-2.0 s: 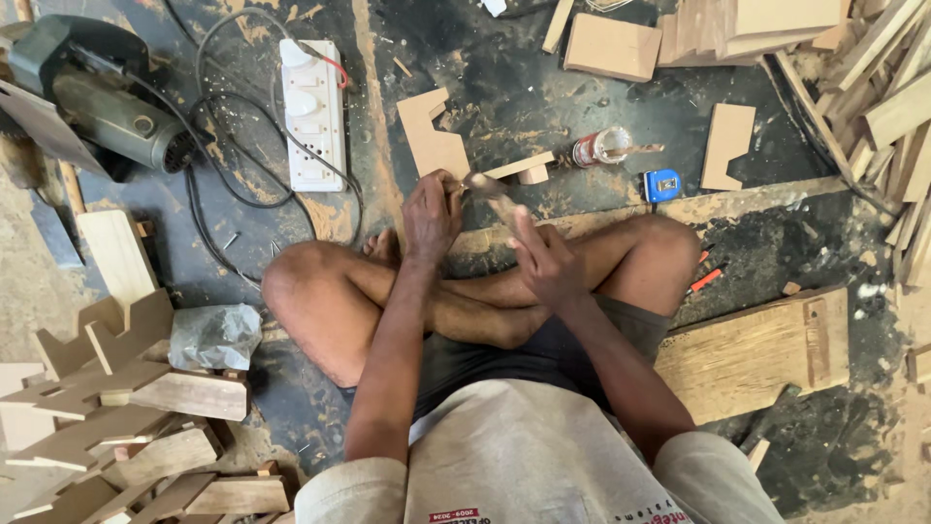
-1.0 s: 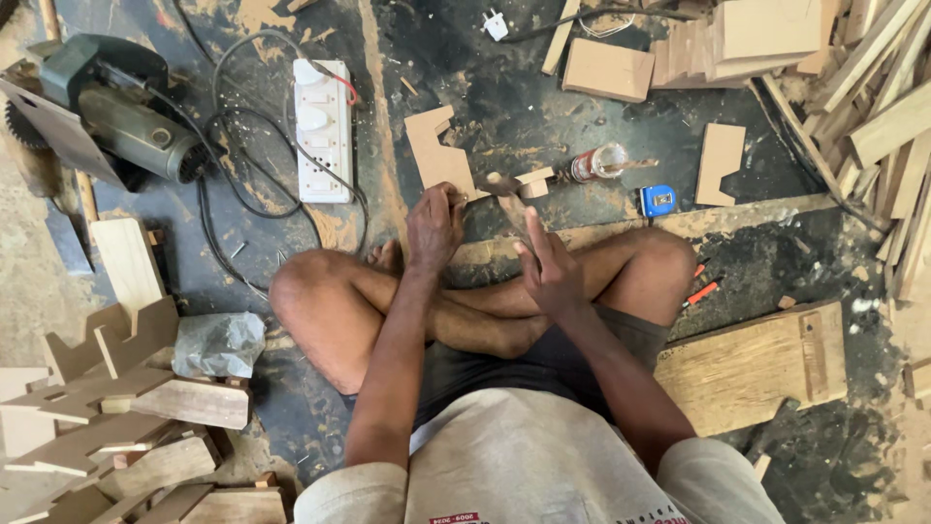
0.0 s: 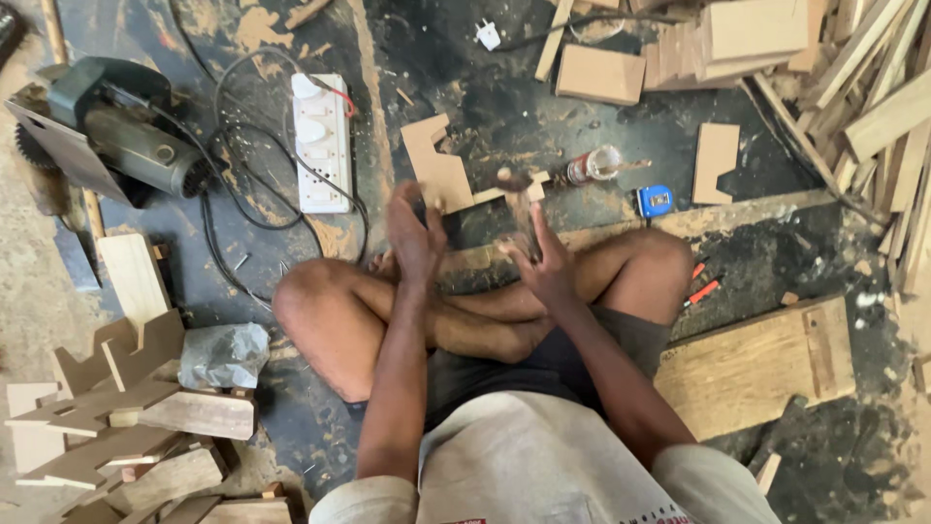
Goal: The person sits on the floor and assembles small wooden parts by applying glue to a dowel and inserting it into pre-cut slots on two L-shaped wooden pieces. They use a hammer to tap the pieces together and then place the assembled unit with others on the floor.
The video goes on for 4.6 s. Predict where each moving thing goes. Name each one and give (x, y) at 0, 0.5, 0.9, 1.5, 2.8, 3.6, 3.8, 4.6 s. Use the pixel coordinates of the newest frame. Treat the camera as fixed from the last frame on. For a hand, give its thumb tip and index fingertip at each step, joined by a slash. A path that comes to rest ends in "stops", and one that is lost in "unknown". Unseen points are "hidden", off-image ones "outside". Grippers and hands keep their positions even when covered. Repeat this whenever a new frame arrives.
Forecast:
hammer with wooden handle: (519, 204) (478, 164) (470, 168) (468, 170) (530, 229) (488, 221) (526, 230) (485, 219)
left hand: (433, 202)/(410, 182) (464, 186)/(444, 176) (460, 186)/(443, 181) stops
right hand: (504, 250)/(535, 204) (468, 207)/(494, 154) (469, 204)/(483, 156) (481, 206)/(483, 160) (517, 256)/(526, 221) (505, 261)/(507, 229) (513, 254)/(529, 222) (501, 259)/(501, 223)

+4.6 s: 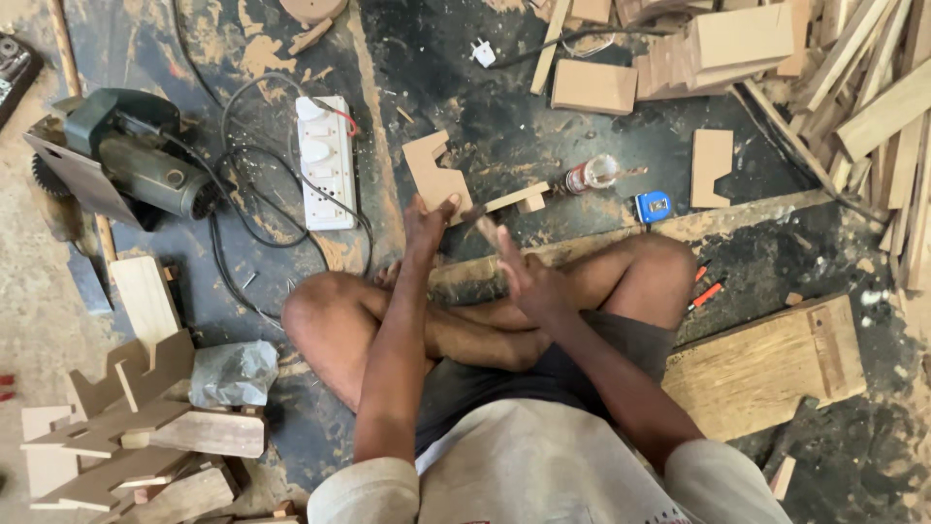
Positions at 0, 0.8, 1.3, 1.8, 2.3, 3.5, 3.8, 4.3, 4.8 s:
hammer with wooden handle: (487, 230) (510, 232) (488, 223) (519, 249) stops
wooden stand with notched sides: (461, 194) (462, 192) (460, 190) (462, 190) (482, 179) (503, 206) (502, 212) (500, 227) (492, 244)
left hand: (458, 194)/(440, 194) (458, 192)/(443, 192) (459, 191)/(441, 191) (447, 183)/(446, 189) (417, 208)/(430, 197) (425, 247)/(438, 225) (422, 249)/(433, 227) (416, 260)/(416, 244) (423, 270)/(436, 255)
right hand: (504, 269)/(503, 234) (511, 259)/(520, 224) (507, 263)/(507, 224) (513, 277)/(535, 239) (512, 246)/(561, 199) (515, 243)/(526, 189) (487, 311)/(520, 210) (500, 302)/(496, 227) (509, 270)/(495, 247)

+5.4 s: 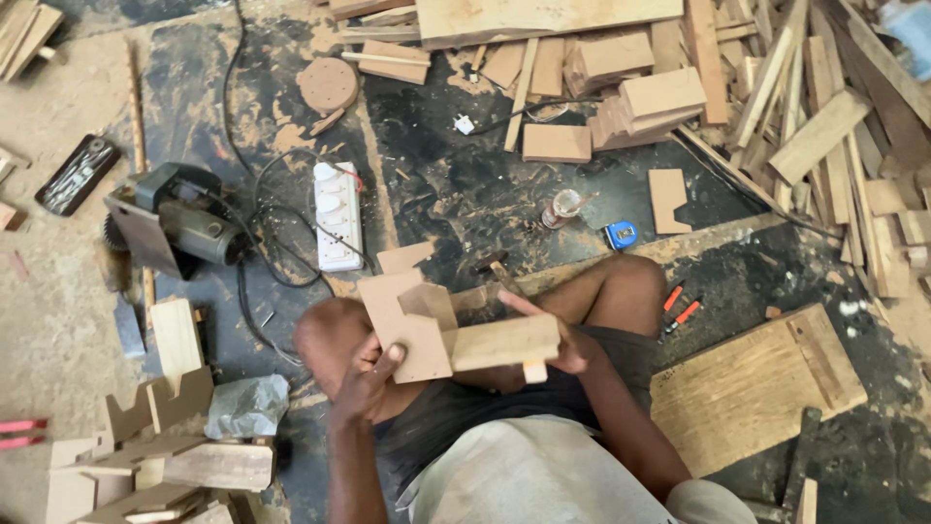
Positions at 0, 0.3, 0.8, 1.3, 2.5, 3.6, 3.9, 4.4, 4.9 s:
wooden stand with notched sides: (458, 335) (444, 362) (409, 326) (330, 402) (279, 349) stops
wooden stand with notched sides: (209, 466) (209, 466) (209, 466) (209, 466) (209, 466) (241, 447) (328, 425) (343, 424) (343, 424)
pale wooden stand with notched sides: hidden hidden hidden (109, 505) (109, 505) (109, 505) (109, 505) (162, 471) (209, 429)
left hand: (397, 348)/(411, 329) (395, 350)/(398, 332) (461, 354)/(445, 338) (379, 412)/(352, 396) (255, 375)/(207, 402) (289, 413)/(288, 420) (363, 379)/(354, 393) (264, 399)/(226, 451) (272, 397)/(251, 420)
right hand: (579, 360)/(500, 292) (501, 371)/(468, 338) (463, 342)/(454, 281) (478, 272)/(470, 241) (513, 288)/(507, 261) stops

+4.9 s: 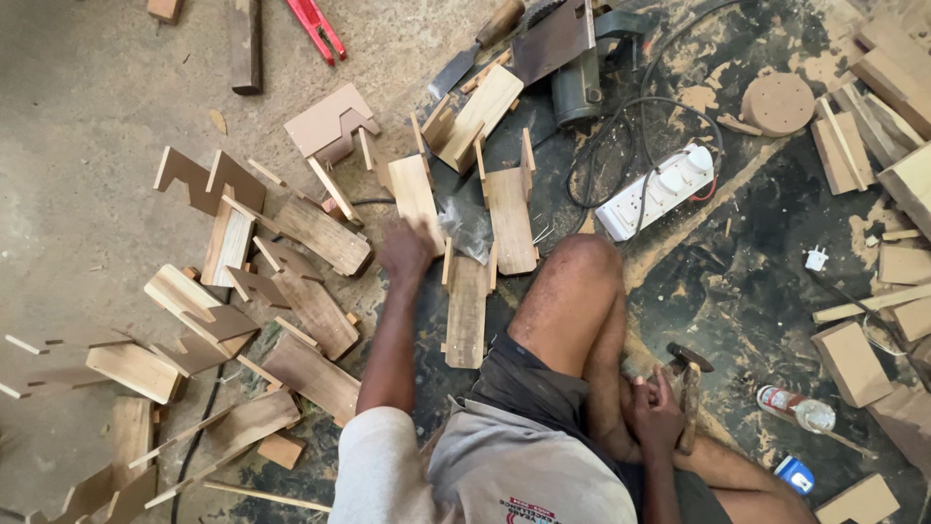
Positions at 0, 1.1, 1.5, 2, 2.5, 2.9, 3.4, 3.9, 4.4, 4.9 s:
wooden stand with notched sides: (317, 233) (309, 223) (334, 183) (345, 194) stops
wooden stand with notched sides: (310, 307) (310, 307) (310, 307) (306, 300) (320, 278) (359, 287) stops
wooden stand with notched sides: (308, 373) (308, 373) (308, 373) (308, 373) (308, 373) (308, 373) (362, 351) (383, 354) stops
wooden stand with notched sides: (225, 230) (225, 230) (225, 230) (225, 230) (225, 230) (225, 230) (225, 230) (225, 230) (234, 225) (294, 223)
left hand: (426, 213)/(399, 207) (368, 230)/(325, 232) (380, 205)/(354, 193) (356, 297)/(325, 289) (375, 284)/(344, 272) (327, 304)/(286, 285) (332, 343)/(293, 307) (286, 268)/(246, 255) (278, 258)/(217, 255) (295, 278)/(256, 275)
right hand: (637, 375)/(658, 360) (643, 375)/(662, 361) (645, 370)/(663, 355) (643, 369)/(663, 355) (642, 363)/(660, 348) (641, 363)/(660, 348) (640, 359)/(660, 344) (646, 363)/(665, 349) (653, 367)/(668, 353) (658, 365)/(674, 351)

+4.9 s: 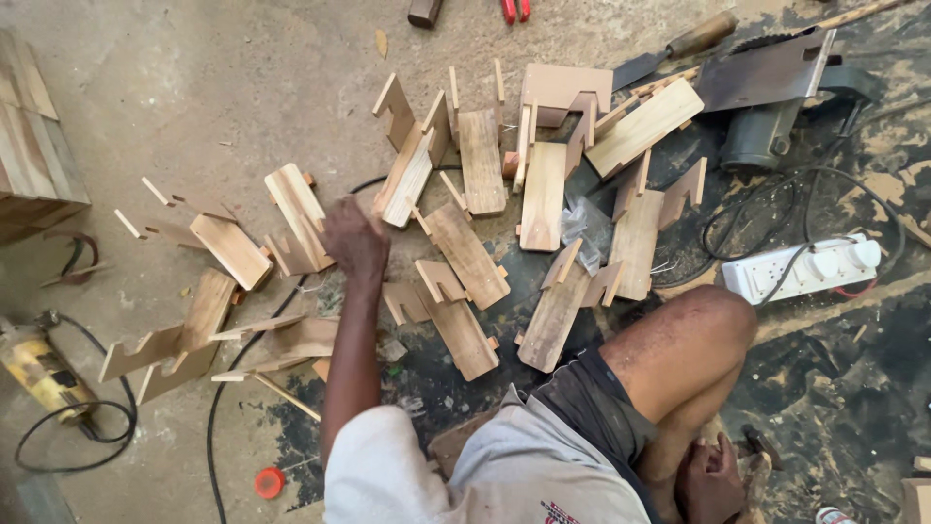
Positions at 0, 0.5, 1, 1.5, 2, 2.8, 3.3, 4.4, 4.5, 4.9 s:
striped wooden stand with notched sides: (300, 217) (341, 178) stops
wooden stand with notched sides: (291, 344) (291, 344) (291, 344) (306, 339) (306, 340) (367, 307) stops
wooden stand with notched sides: (224, 246) (224, 246) (224, 246) (224, 246) (224, 246) (224, 246) (226, 245) (277, 220) stops
wooden stand with notched sides: (195, 323) (195, 323) (195, 323) (195, 323) (195, 323) (195, 323) (195, 323) (194, 336) (191, 340) (192, 348)
left hand: (384, 217)/(351, 200) (355, 201)/(351, 206) (315, 269)/(292, 276) (361, 366)/(347, 350) (348, 317)/(313, 349) (341, 308)/(321, 311) (263, 260)/(260, 266) (291, 302)/(207, 271) (287, 304)/(204, 267) (281, 305)/(221, 279)
right hand: (702, 437)/(722, 430) (701, 428)/(723, 421) (705, 430)/(725, 425) (702, 430)/(721, 423) (702, 428)/(723, 421) (704, 427)/(724, 419) (709, 428)/(727, 419) (720, 427)/(737, 420) (715, 435)/(735, 427) (711, 446)/(731, 439)

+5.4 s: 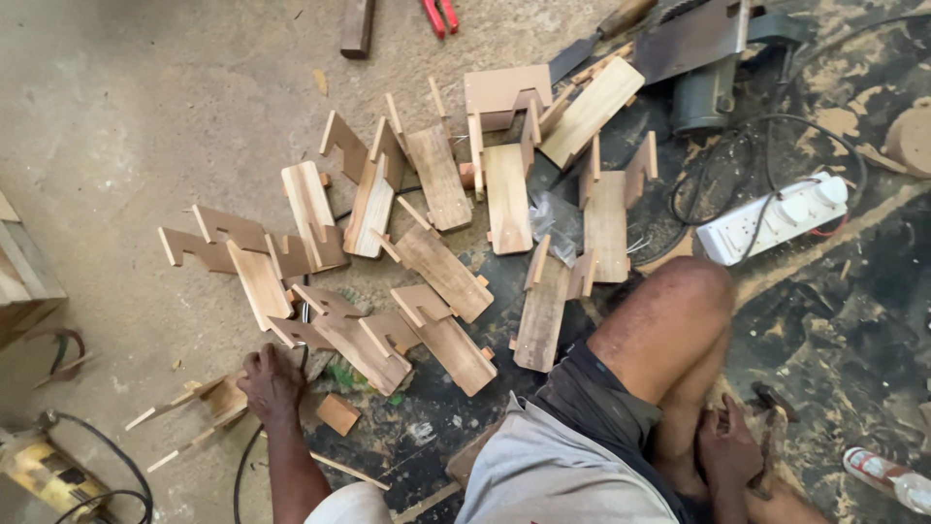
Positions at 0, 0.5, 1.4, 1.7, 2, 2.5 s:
hammer with wooden handle: (774, 434) (774, 434) (768, 431) (801, 426) (801, 414) (815, 424)
left hand: (295, 362)/(273, 341) (248, 328)/(195, 323) (602, 296)/(610, 283) (656, 351)/(668, 348) (660, 360)/(666, 350) (651, 359)/(658, 352)
right hand: (710, 403)/(728, 387) (685, 401)/(703, 387) (699, 403)/(742, 400) (724, 390)/(766, 389) (725, 386)/(765, 388) (731, 400)/(775, 407)

